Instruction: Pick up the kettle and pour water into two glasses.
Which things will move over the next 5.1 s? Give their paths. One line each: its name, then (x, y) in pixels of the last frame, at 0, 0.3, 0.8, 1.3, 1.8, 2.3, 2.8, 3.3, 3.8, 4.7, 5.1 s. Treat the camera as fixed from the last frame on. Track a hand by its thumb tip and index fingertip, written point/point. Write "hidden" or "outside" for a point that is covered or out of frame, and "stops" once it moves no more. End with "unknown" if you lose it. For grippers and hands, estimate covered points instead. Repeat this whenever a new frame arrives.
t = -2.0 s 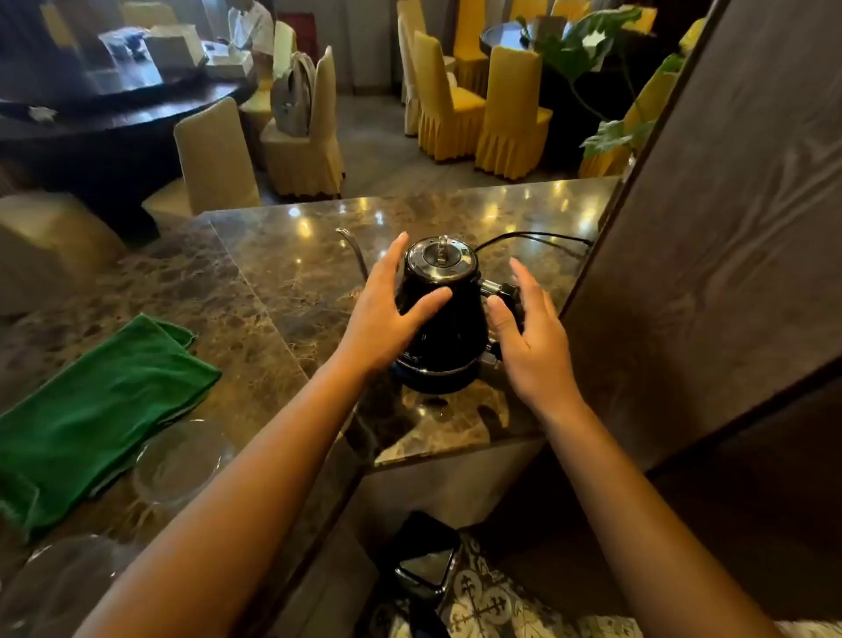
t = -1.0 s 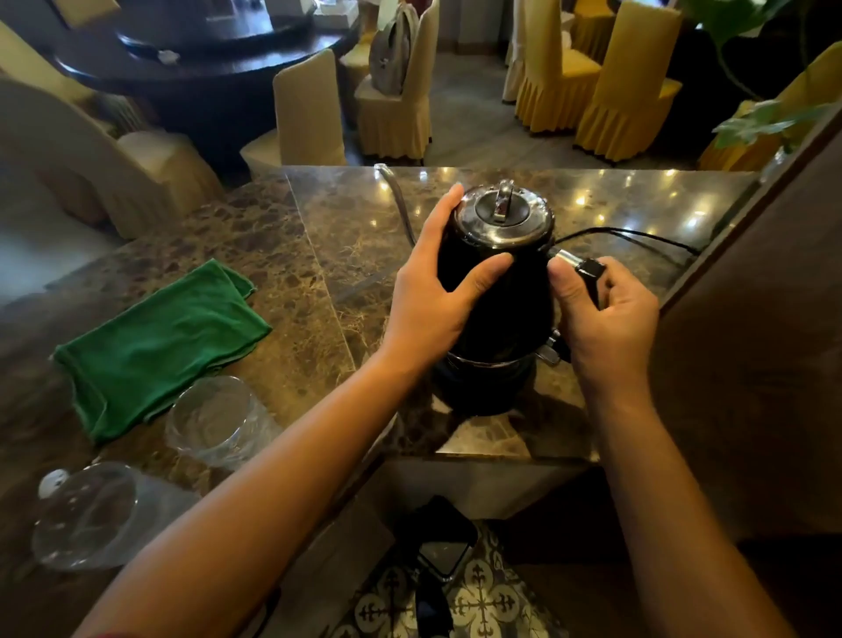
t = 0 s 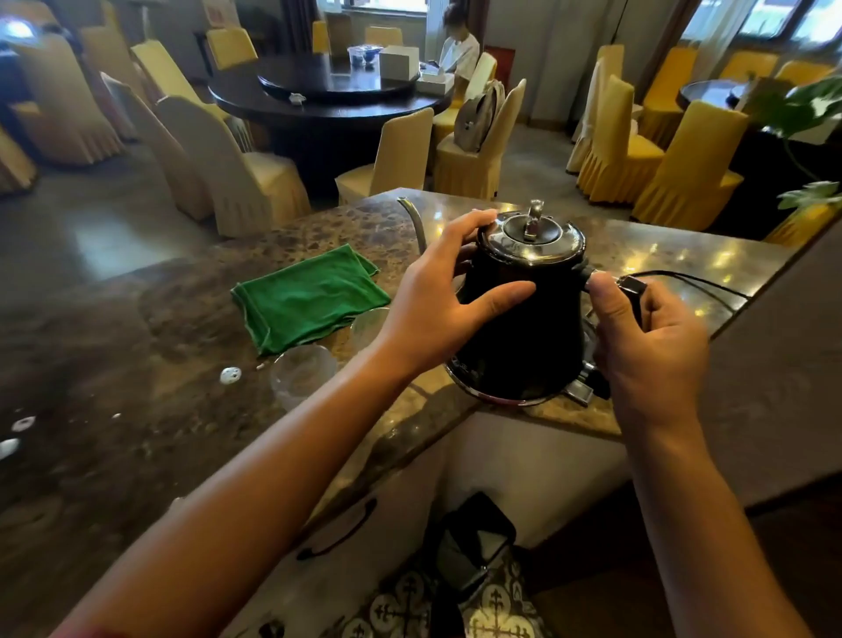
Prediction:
black gooseneck kettle: (521, 313) (506, 353) (518, 353) (522, 351) (574, 355) (581, 369) (589, 363) (591, 364) (596, 365) (597, 361) (596, 358)
clear drinking glass: (371, 330) (371, 330) (371, 330) (391, 348) (437, 354) (440, 352) (428, 342) stops
left hand: (523, 287)/(488, 218) (503, 328)/(467, 244) (399, 343)/(347, 278) (405, 364)/(377, 315) (450, 363)/(426, 312) (473, 366)/(427, 324) (458, 354)/(419, 313) stops
right hand: (603, 272)/(615, 330) (596, 316)/(601, 365) (594, 314)/(616, 364) (588, 313)/(605, 360) (648, 318)/(653, 369) (638, 326)/(668, 374) (619, 305)/(663, 353) (610, 301)/(648, 340) (606, 296)/(644, 333) (593, 283)/(642, 318) (587, 279)/(630, 313)

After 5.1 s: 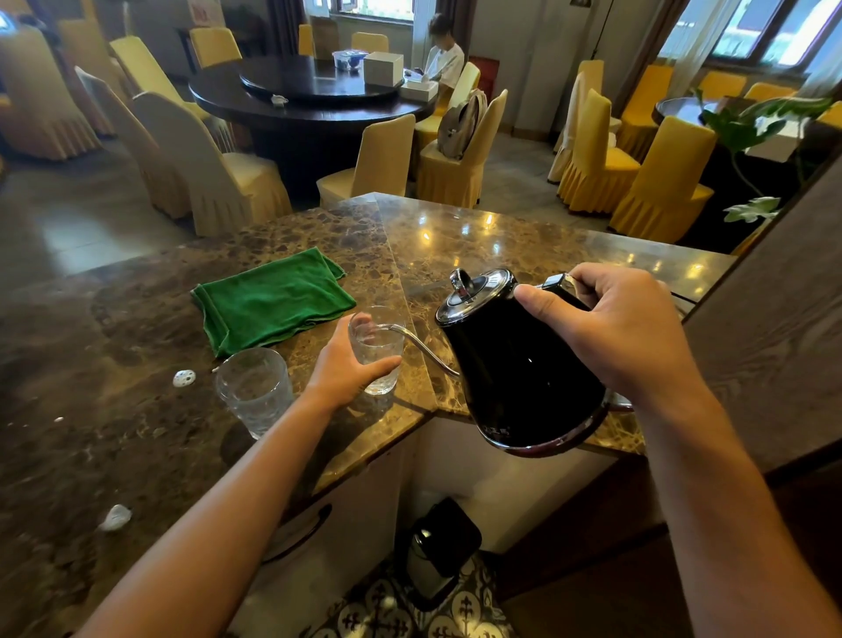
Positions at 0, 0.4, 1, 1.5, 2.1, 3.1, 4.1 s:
black gooseneck kettle: (521, 366) (518, 375) (510, 392) (499, 392) (495, 384) (426, 391) (407, 396)
clear drinking glass: (378, 350) (378, 350) (381, 349) (376, 342) (376, 325) (358, 321) (358, 321)
clear drinking glass: (257, 391) (257, 391) (257, 391) (257, 391) (257, 391) (257, 391) (248, 412)
left hand: (405, 362)/(369, 322) (406, 362)/(370, 321) (406, 359)/(370, 320) (398, 349)/(362, 315) (399, 326)/(357, 300) (296, 412)/(174, 368) (294, 419)/(241, 377)
right hand: (516, 288)/(559, 321) (532, 296)/(584, 342) (576, 335)/(594, 389) (570, 342)/(578, 392) (567, 340)/(576, 391) (488, 338)/(497, 379) (446, 329)/(480, 366)

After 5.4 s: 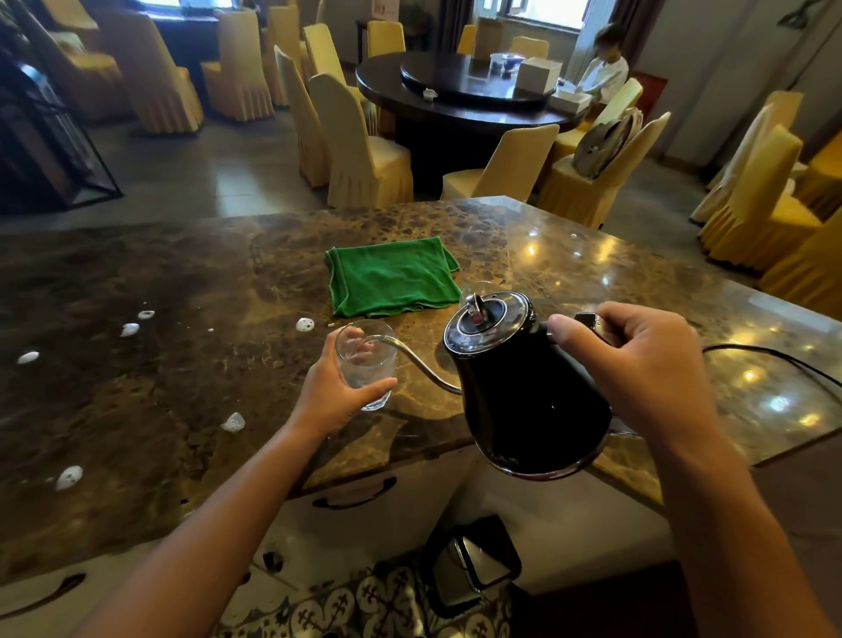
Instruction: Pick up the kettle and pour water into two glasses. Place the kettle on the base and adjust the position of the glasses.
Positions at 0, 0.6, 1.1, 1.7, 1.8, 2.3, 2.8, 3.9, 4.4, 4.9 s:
black gooseneck kettle: (526, 388) (529, 380) (529, 375) (525, 369) (526, 369) (523, 372) (518, 426) (532, 418) (575, 437) (624, 443)
left hand: (399, 385)/(363, 334) (396, 386)/(363, 334) (397, 384)/(364, 331) (397, 386)/(364, 332) (396, 385)/(363, 332) (399, 385)/(362, 333) (397, 386)/(364, 335) (541, 383)/(514, 308) (605, 401)/(572, 314) (665, 405)/(627, 319)
right hand: (548, 318)/(609, 364) (537, 306)/(575, 339) (528, 298)/(575, 332) (528, 287)/(565, 320) (528, 290)/(568, 319) (518, 291)/(562, 324) (577, 367)/(600, 415) (614, 379)/(622, 429) (682, 410)/(673, 461) (741, 427)/(734, 490)

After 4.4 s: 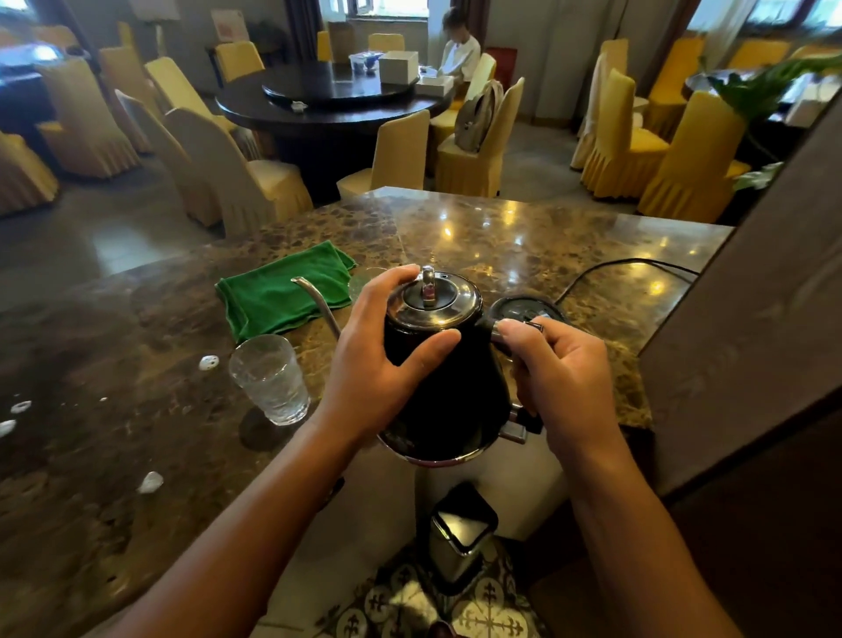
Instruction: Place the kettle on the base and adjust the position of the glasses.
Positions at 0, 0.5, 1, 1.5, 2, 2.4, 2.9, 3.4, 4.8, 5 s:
black gooseneck kettle: (441, 374) (477, 363) (551, 313) (567, 278) (541, 280) (544, 284) (541, 293) stops
clear drinking glass: (367, 283) (367, 283) (367, 283) (367, 283) (367, 283) (367, 283) (367, 283) (367, 283) (374, 305) (374, 305)
left hand: (450, 334)/(415, 270) (489, 320)/(458, 260) (559, 278)/(560, 211) (588, 239)/(589, 193) (562, 254)/(558, 213) (565, 255)/(558, 217) (562, 266)/(554, 227) (562, 270)/(554, 227) (296, 392)/(251, 378) (306, 386)/(260, 362)
right hand: (506, 320)/(528, 367) (549, 319)/(566, 371) (620, 286)/(628, 347) (634, 248)/(637, 291) (593, 256)/(597, 291) (597, 256)/(603, 290) (591, 268)/(594, 302) (592, 267)/(591, 310) (353, 314)/(396, 271) (350, 316)/(388, 278)

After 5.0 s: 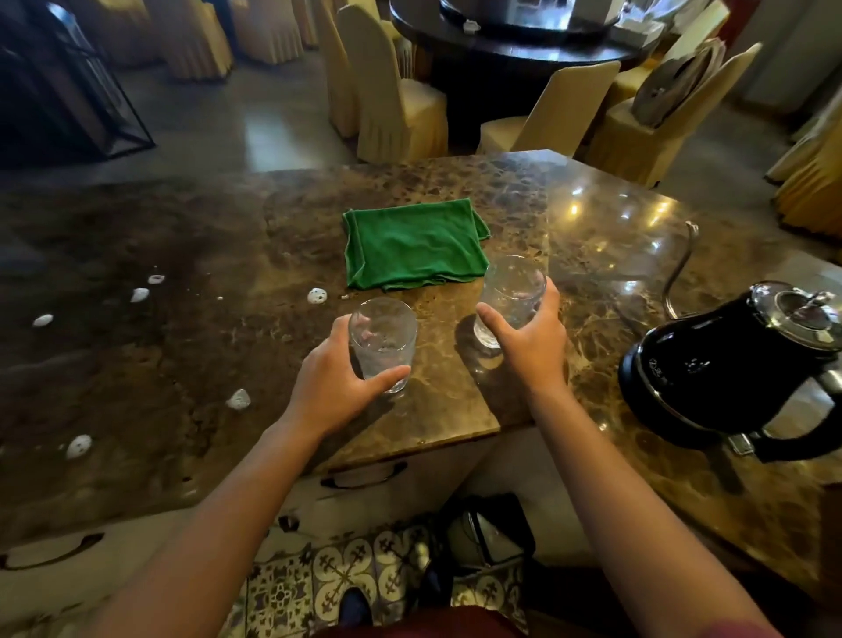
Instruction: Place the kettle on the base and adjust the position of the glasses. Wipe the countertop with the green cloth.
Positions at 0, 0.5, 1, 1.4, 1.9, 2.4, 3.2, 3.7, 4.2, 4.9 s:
clear drinking glass: (508, 303) (521, 286) (545, 250) (589, 227) (602, 210) (610, 218) (609, 227) stops
clear drinking glass: (383, 345) (393, 325) (431, 242) (495, 196) (544, 182) (550, 193) (554, 204) stops
left hand: (409, 373)/(370, 324) (418, 338)/(382, 311) (451, 258)/(424, 227) (511, 212)/(490, 182) (561, 191)/(540, 158) (568, 202)/(539, 174) (572, 217)/(545, 184) (525, 195)/(504, 158) (398, 209)/(373, 179) (386, 236)/(368, 215)
right hand: (479, 308)/(535, 275) (498, 294)/(531, 265) (516, 247)/(562, 214) (557, 211)/(611, 197) (574, 199)/(620, 185) (585, 206)/(629, 199) (583, 213)/(626, 210) (587, 218)/(635, 213) (477, 219)/(497, 193) (439, 229)/(456, 215)

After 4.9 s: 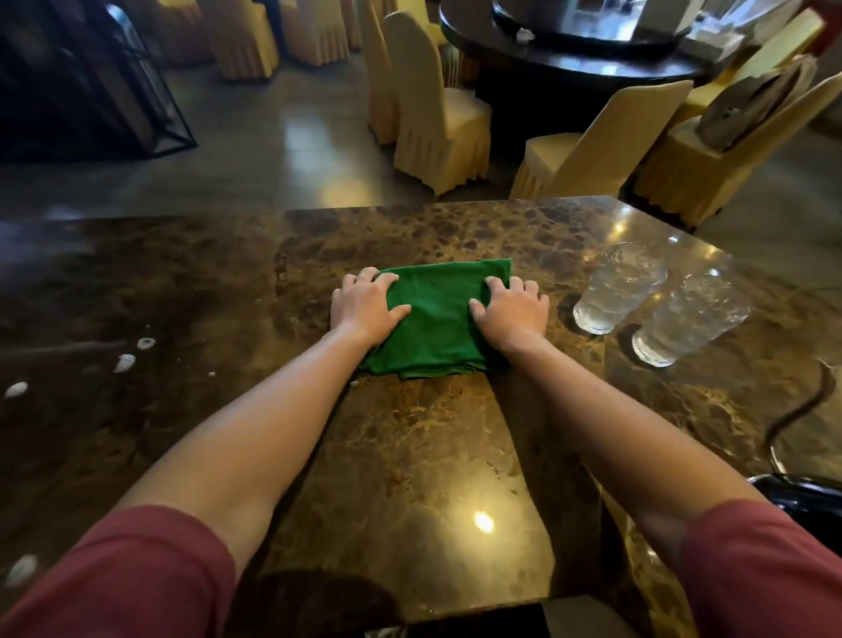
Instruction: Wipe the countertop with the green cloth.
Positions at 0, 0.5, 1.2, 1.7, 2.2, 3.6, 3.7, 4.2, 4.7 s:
green cloth: (434, 317) (428, 319) (383, 368) (305, 539) (308, 629) (254, 561) (249, 556) (289, 503) (353, 429)
left hand: (409, 304)/(391, 275) (390, 294)/(378, 283) (302, 382)/(304, 361) (259, 494)/(295, 433) (234, 626)/(241, 564) (147, 473)/(163, 461) (164, 448)/(161, 451) (224, 442)/(211, 455) (171, 476)/(142, 427)
right hand: (473, 299)/(494, 279) (468, 285)/(471, 293) (399, 248)/(381, 244) (304, 382)/(282, 369) (340, 492)/(379, 464) (283, 501)/(241, 468) (290, 565)/(234, 499) (300, 481)/(299, 448) (316, 442)/(336, 418)

